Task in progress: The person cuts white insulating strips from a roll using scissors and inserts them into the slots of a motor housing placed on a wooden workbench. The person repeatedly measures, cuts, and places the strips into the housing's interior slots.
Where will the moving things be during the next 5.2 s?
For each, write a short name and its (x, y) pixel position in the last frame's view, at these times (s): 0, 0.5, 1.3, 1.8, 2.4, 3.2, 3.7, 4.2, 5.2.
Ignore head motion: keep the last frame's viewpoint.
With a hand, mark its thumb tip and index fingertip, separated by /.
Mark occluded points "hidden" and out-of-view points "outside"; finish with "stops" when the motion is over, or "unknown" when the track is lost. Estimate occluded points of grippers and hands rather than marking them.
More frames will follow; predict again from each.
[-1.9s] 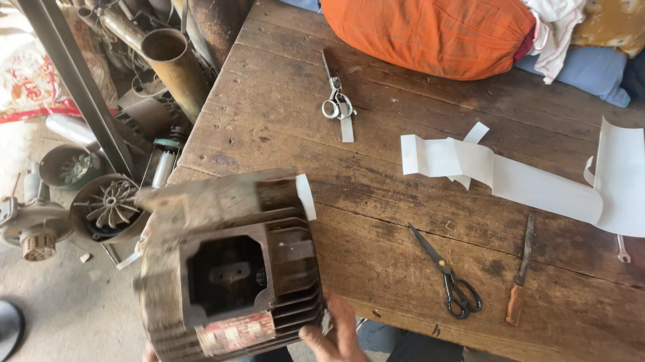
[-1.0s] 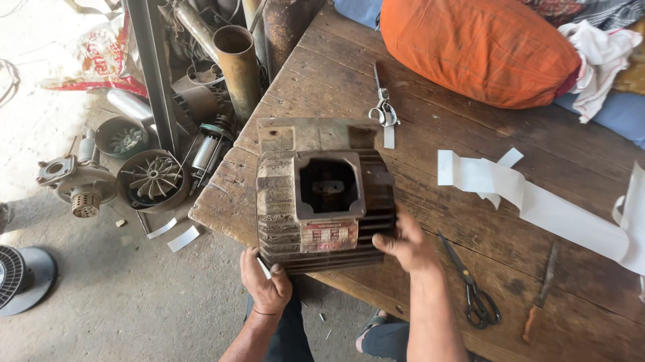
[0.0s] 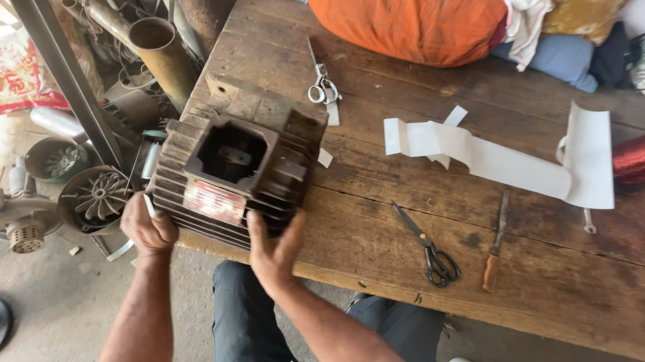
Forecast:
finned metal motor housing: (238, 166) (230, 181) (223, 189) (228, 182) (229, 172) (230, 191) stops
white insulating strip: (150, 206) (138, 167) (142, 221) (155, 239) (214, 323) (123, 274) (277, 323) (310, 316) outside
left hand: (160, 212)/(159, 199) (136, 170)/(136, 177) (160, 208)/(157, 197) (180, 227)/(164, 215) (233, 319)/(237, 313) (137, 263)/(148, 252) (289, 322)/(300, 296) (314, 329)/(296, 295) (314, 340)/(317, 327)
right hand: (254, 216)/(272, 203) (212, 258)/(222, 240) (309, 145)/(312, 133) (321, 188)/(327, 190) (264, 203)/(261, 199) (326, 295)/(325, 285) outside/(310, 336) (324, 346)/(328, 334) (326, 349)/(324, 327)

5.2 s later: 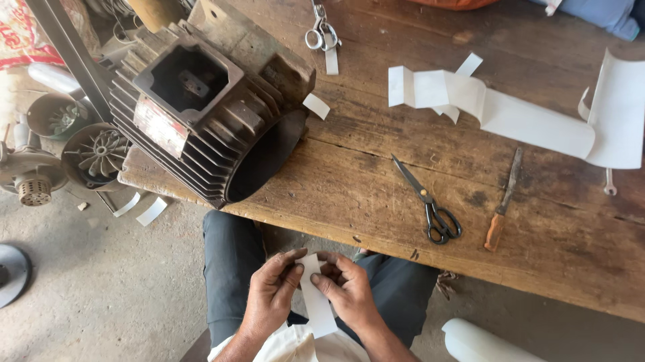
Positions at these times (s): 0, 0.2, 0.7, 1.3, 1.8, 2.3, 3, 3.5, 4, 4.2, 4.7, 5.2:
white insulating strip: (316, 296) (311, 309) (316, 314) (299, 324) (306, 326) (291, 317) (276, 314) (282, 298) (300, 276) (300, 269) (314, 267) (306, 318)
left hand: (300, 269)/(303, 258) (299, 277)/(301, 268) (299, 280)/(303, 274) (294, 292)/(290, 280) (299, 294)/(293, 286) (295, 279)/(285, 284) (277, 277)/(283, 281) (287, 291)/(284, 288) (301, 281)/(284, 289) (297, 282)/(284, 280) (289, 308)/(282, 278) (292, 282)/(300, 273)
right hand: (311, 278)/(311, 259) (309, 286)/(306, 267) (313, 279)/(308, 270) (301, 286)/(302, 279) (305, 287)/(308, 284) (299, 273)/(304, 267) (286, 277)/(277, 271) (288, 289)/(289, 277) (304, 268)/(313, 263) (346, 229)/(349, 227) (316, 249)/(328, 223) (310, 282)/(304, 268)

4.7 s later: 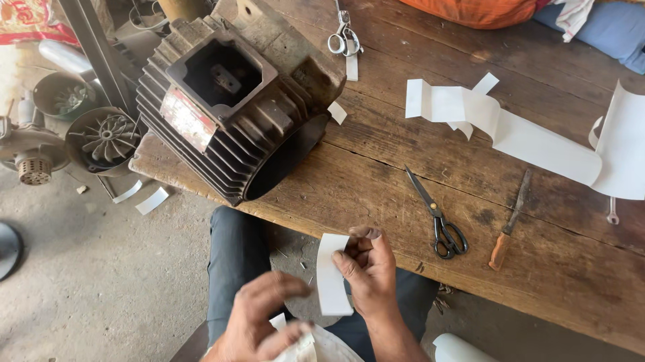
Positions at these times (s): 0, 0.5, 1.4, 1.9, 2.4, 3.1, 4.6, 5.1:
white insulating strip: (333, 275) (321, 325) (320, 325) (317, 329) (310, 309) (282, 323) (306, 279) (282, 239)
left hand: (310, 312)/(307, 282) (311, 287)/(319, 278) (317, 290)/(318, 277) (314, 294)/(310, 286) (312, 282)/(305, 284) (309, 296)/(304, 289) (293, 278)/(294, 266) (242, 228)/(241, 217)
right hand: (336, 256)/(349, 232) (326, 289)/(321, 275) (329, 286)/(325, 277) (322, 288)/(320, 284) (325, 277)/(324, 272) (310, 293)/(309, 284) (308, 275)/(301, 264) (284, 253)/(287, 224)

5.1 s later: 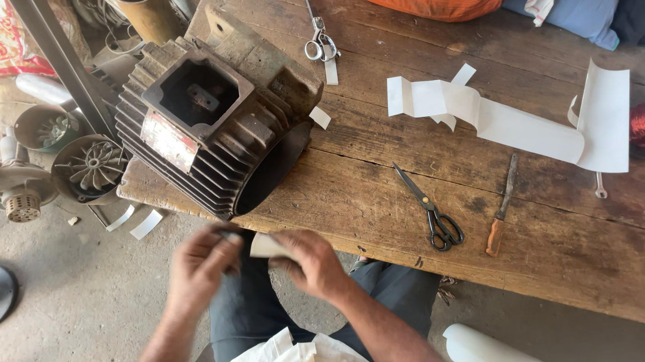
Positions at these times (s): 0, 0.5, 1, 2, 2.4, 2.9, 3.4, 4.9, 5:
finned metal motor housing: (217, 119) (217, 119) (217, 108) (221, 95) (218, 97) (212, 102) (220, 103) (188, 104) (186, 103)
white insulating strip: (268, 246) (272, 157) (271, 152) (269, 142) hidden hidden hidden hidden hidden
left hand: (228, 240)/(226, 229) (142, 94)/(116, 67) (141, 105)/(118, 88) (145, 108)/(124, 90) (143, 110)/(121, 94) (105, 105)/(142, 105) (120, 114)/(146, 112) (169, 161)/(160, 145) (170, 160)/(163, 144)
right hand: (272, 261)/(272, 231) (261, 159)/(269, 144) (251, 155)/(252, 144) (262, 154)/(268, 141) (259, 145)/(262, 141) (259, 147)/(260, 139) (249, 152)/(259, 142) (256, 92)/(255, 94) (251, 99)/(250, 100)

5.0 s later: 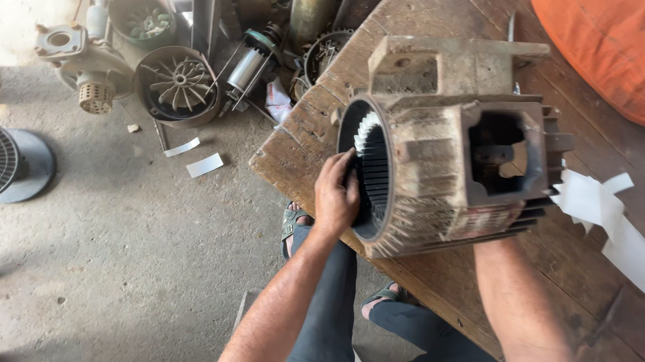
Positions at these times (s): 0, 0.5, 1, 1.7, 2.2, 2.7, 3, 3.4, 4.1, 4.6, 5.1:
finned metal motor housing: (451, 151) (449, 164) (467, 194) stops
white insulating strip: (536, 191) (536, 191) (536, 191) (543, 207) (535, 349) outside outside outside outside outside outside
left hand: (352, 171)/(353, 152) (315, 171)/(300, 138) (361, 335)/(334, 294) (358, 334)/(349, 309) (474, 332)/(462, 309) (442, 341)/(433, 315) (422, 336)/(420, 316) outside/(443, 352) outside outside outside
right hand: (467, 146)/(461, 144) (414, 184)/(412, 181) (495, 205)/(510, 201) (494, 207)/(517, 199) (471, 323)/(486, 314) outside outside outside/(442, 354) outside outside outside

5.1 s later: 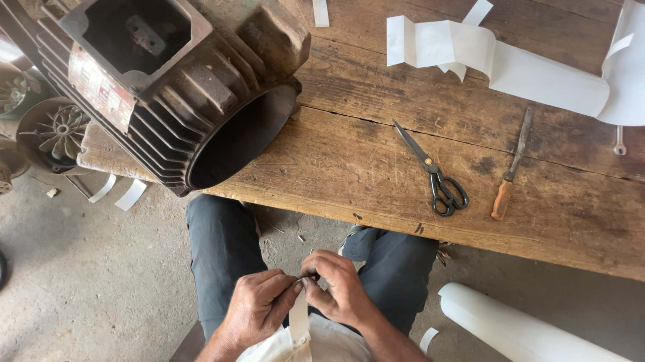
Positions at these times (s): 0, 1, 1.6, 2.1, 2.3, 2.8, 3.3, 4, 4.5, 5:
white insulating strip: (299, 314) (283, 304) (297, 310) (299, 307) (302, 281) (299, 253) (295, 292) (302, 311) (304, 315) (295, 314)
left hand: (299, 287)/(293, 286) (289, 288)/(288, 291) (303, 296)/(297, 300) (301, 291)/(293, 295) (299, 281)/(289, 288) (295, 289)/(305, 272) (282, 263)/(282, 250) (291, 279)/(292, 268) (293, 280)/(292, 273) (292, 285)/(287, 285)
right hand: (305, 280)/(307, 276) (299, 295)/(297, 289) (306, 291)/(303, 286) (307, 285)/(308, 282) (308, 275)/(311, 273) (320, 242)/(312, 232) (298, 272)/(295, 249) (303, 272)/(300, 265) (301, 274)/(299, 269) (297, 280)/(298, 276)

